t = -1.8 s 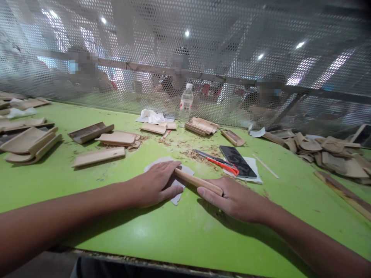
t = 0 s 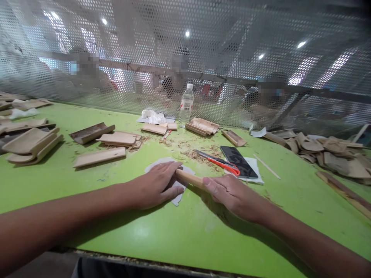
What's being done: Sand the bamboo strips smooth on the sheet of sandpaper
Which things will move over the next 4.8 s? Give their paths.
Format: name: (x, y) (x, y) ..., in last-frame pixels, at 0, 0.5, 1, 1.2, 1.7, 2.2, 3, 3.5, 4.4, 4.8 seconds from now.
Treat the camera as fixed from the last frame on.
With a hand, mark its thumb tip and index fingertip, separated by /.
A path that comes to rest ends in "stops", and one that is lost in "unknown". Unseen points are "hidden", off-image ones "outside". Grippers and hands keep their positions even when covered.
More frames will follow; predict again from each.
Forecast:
curved light bamboo strip: (199, 182) (198, 182) (199, 184) (199, 185) (200, 185) (199, 185) (199, 185) (199, 185) (199, 185) (208, 179)
left hand: (184, 188)/(183, 166) (183, 187)/(183, 166) (184, 187)/(183, 167) (184, 187)/(183, 167) (184, 189)/(184, 172) (184, 188)/(184, 171) (184, 188)/(183, 168) (184, 188)/(184, 171) (184, 187)/(184, 171) (185, 189)/(182, 186)
right hand: (201, 181)/(215, 200) (201, 181)/(213, 201) (200, 187)/(211, 203) (199, 189)/(210, 205) (198, 193)/(209, 204) (198, 193)/(208, 204) (199, 193)/(209, 205) (199, 193)/(209, 205) (198, 194)/(208, 205) (213, 173)/(223, 201)

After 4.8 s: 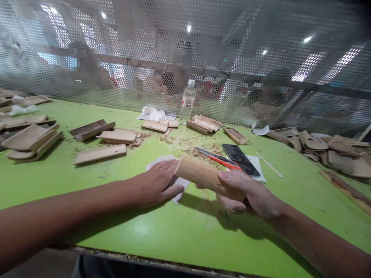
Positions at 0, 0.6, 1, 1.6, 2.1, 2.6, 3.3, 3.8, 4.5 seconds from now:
curved light bamboo strip: (210, 178) (209, 176) (204, 185) (207, 184) (205, 190) (209, 179) (203, 183) (200, 187) (205, 181)
left hand: (186, 187)/(183, 184) (188, 191)/(185, 162) (187, 192)/(185, 161) (186, 194)/(185, 159) (186, 195)/(185, 160) (186, 195)/(186, 161) (186, 196)/(184, 161) (185, 196)/(185, 161) (187, 196)/(189, 173)
right hand: (215, 171)/(225, 200) (207, 173)/(213, 193) (204, 190)/(199, 198) (206, 186)/(221, 203) (205, 188)/(210, 206) (207, 181)/(220, 202) (204, 187)/(199, 192) (203, 193)/(223, 207) (205, 191)/(225, 201)

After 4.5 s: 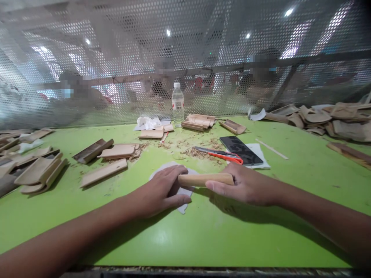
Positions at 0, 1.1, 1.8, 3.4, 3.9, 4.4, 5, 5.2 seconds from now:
curved light bamboo strip: (206, 181) (205, 187) (206, 188) (210, 173) (203, 186) (203, 187) (203, 189) (207, 179)
left hand: (191, 199)/(190, 175) (189, 197)/(190, 177) (189, 195)/(190, 177) (189, 196)/(182, 158) stops
right hand: (207, 190)/(229, 197) (205, 197)/(224, 204) (207, 202)/(224, 207) (207, 186)/(228, 194) (206, 187)/(226, 197) unknown

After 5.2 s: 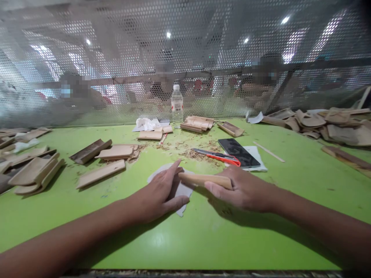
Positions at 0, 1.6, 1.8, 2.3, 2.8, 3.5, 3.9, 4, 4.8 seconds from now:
curved light bamboo strip: (205, 181) (205, 182) (203, 192) (203, 186) (206, 181) (209, 175) (201, 187) (202, 187) (203, 191)
right hand: (206, 190)/(224, 200) (205, 189)/(225, 199) (204, 192)/(223, 202) (205, 179)/(222, 188) unknown

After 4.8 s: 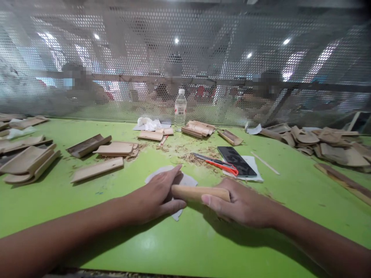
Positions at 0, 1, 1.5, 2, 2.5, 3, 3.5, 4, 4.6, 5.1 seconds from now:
curved light bamboo strip: (201, 195) (203, 194) (202, 190) (201, 190) (201, 189) (201, 190) (202, 192) (208, 183) (208, 185) (206, 185)
left hand: (185, 203)/(182, 167) (186, 204)/(184, 169) (186, 202)/(187, 184) (185, 200)/(186, 182) (186, 199)/(186, 182) (185, 199)/(185, 183) (185, 199)/(186, 184) (186, 199)/(185, 189) (184, 201)/(181, 164) (185, 201)/(181, 165)
right hand: (203, 200)/(221, 211) (204, 198)/(224, 210) (204, 197)/(220, 210) (203, 198)/(215, 210) (201, 196)/(219, 207) (202, 198)/(219, 210) (201, 201)/(213, 214) (209, 183)/(230, 212) (205, 183)/(228, 206) (206, 178)/(228, 204)

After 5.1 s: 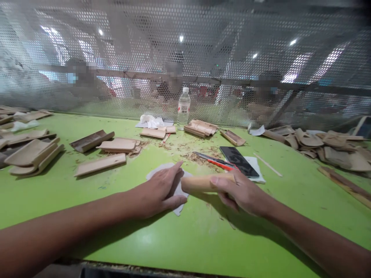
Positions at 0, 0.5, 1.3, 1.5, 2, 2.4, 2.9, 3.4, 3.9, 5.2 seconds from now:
curved light bamboo strip: (209, 184) (215, 171) (213, 172) (208, 180) (200, 187) (197, 189) (209, 175) (208, 179) (208, 171) (202, 193)
left hand: (187, 198)/(184, 163) (187, 200)/(186, 167) (186, 201)/(184, 164) (188, 204)/(187, 160) (184, 191)/(185, 193) (187, 194)/(181, 203) (191, 206)/(186, 167) (188, 198)/(182, 169) (189, 201)/(181, 168) (190, 204)/(181, 168)
right hand: (209, 177)/(230, 203) (213, 172)/(231, 199) (210, 179)/(234, 198) (212, 171)/(229, 200) (204, 177)/(201, 189) (204, 183)/(206, 207) (208, 165)/(216, 175) (205, 181)/(202, 176) (205, 177)/(200, 169) (203, 201)/(189, 190)

